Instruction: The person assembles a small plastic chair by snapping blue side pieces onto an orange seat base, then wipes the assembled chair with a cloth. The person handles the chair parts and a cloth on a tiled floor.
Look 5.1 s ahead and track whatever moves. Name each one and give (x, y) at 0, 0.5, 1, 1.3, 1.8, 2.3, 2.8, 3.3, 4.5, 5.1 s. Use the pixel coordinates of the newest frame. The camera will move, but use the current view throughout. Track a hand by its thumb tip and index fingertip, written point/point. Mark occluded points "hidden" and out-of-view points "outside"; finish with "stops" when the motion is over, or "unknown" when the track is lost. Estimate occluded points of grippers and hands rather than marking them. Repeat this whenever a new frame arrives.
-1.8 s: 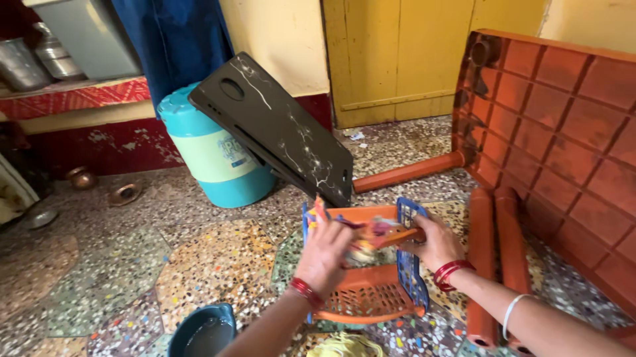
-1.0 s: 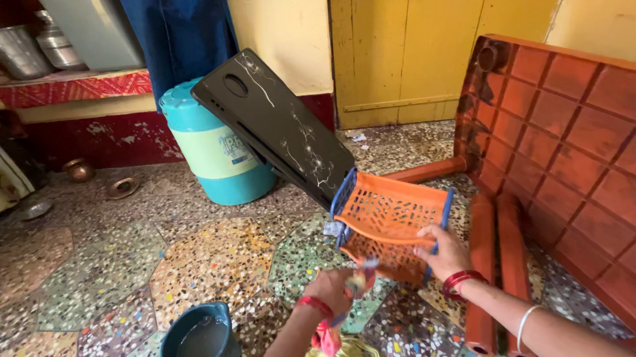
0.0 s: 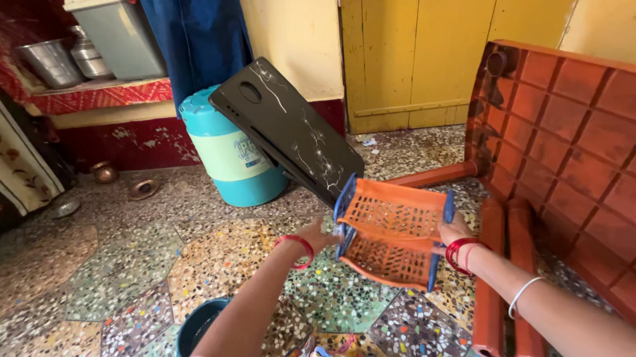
orange plastic rack with blue sides: (393, 231) (324, 233) (280, 231) (283, 236) stops
multicolored cloth: (333, 348) (333, 348) (333, 348) (333, 348) (333, 348) (333, 348) (333, 348) (333, 348) (425, 298) (445, 244)
orange plastic table leg: (490, 278) (490, 278) (490, 278) (490, 278) (490, 278) (490, 278) (490, 278) (490, 278) (484, 262) (446, 244)
left hand: (344, 239)/(323, 222) (271, 222)/(268, 221) (235, 237)/(231, 232) (244, 251)/(228, 239) (289, 261)/(276, 231) (300, 253)/(285, 216) (371, 287)/(377, 242) outside (415, 274)/(401, 282) (476, 265)/(450, 236)
right hand: (440, 224)/(442, 212) (371, 216)/(370, 204) (322, 222)/(331, 195) (324, 258)/(327, 215) (335, 261)/(328, 215) (346, 251)/(330, 202) (393, 307)/(377, 254) (429, 338)/(403, 286) (457, 298)/(470, 295) (461, 319)/(458, 274)

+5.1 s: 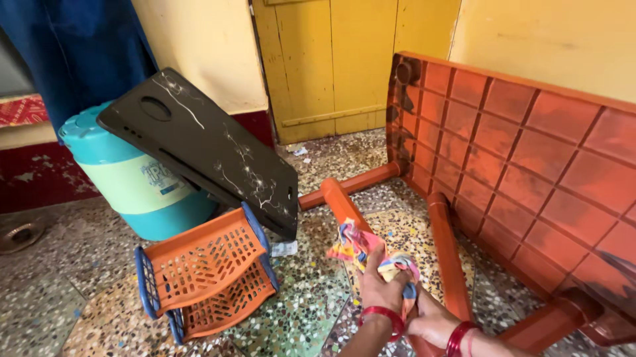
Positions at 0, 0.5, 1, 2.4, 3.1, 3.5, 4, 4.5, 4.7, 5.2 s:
multicolored cloth: (376, 258) (338, 220) (300, 189) (331, 175) (364, 167) (341, 170) (329, 255) (365, 202) (361, 207) (351, 276)
orange plastic table leg: (376, 260) (359, 245) (353, 244) (353, 268) (357, 278) (348, 260) (354, 252) (357, 238) (354, 239) (371, 228)
left hand: (406, 273)/(380, 246) (364, 225)/(316, 211) (299, 176)/(288, 167) (341, 151)/(344, 154) (362, 157)/(350, 146) (342, 148)/(349, 142) (331, 232)/(332, 216) (396, 209)/(353, 180) (391, 215)/(350, 189) (379, 284)/(346, 262)
right hand: (400, 329)/(392, 282) (403, 334)/(392, 256) (405, 328)/(402, 264) (354, 162)/(339, 142) (378, 145)/(362, 130) (355, 146)/(344, 129) (349, 160)/(345, 147) (356, 153)/(352, 147) (353, 153)/(351, 146) (374, 157)/(377, 146)

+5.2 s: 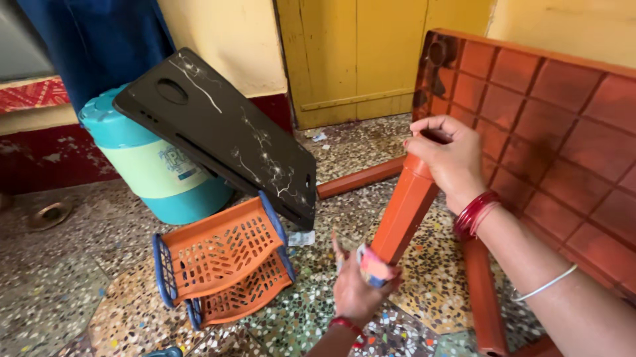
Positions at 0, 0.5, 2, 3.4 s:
multicolored cloth: (374, 269) (349, 292) (240, 333) hidden
orange plastic table leg: (399, 220) (440, 222) (491, 249) (472, 238)
left hand: (403, 279)/(367, 253) (367, 313)/(347, 270) (414, 332)/(408, 261) (476, 270)/(457, 253)
right hand: (407, 142)/(411, 131) (523, 123)/(549, 106) outside outside

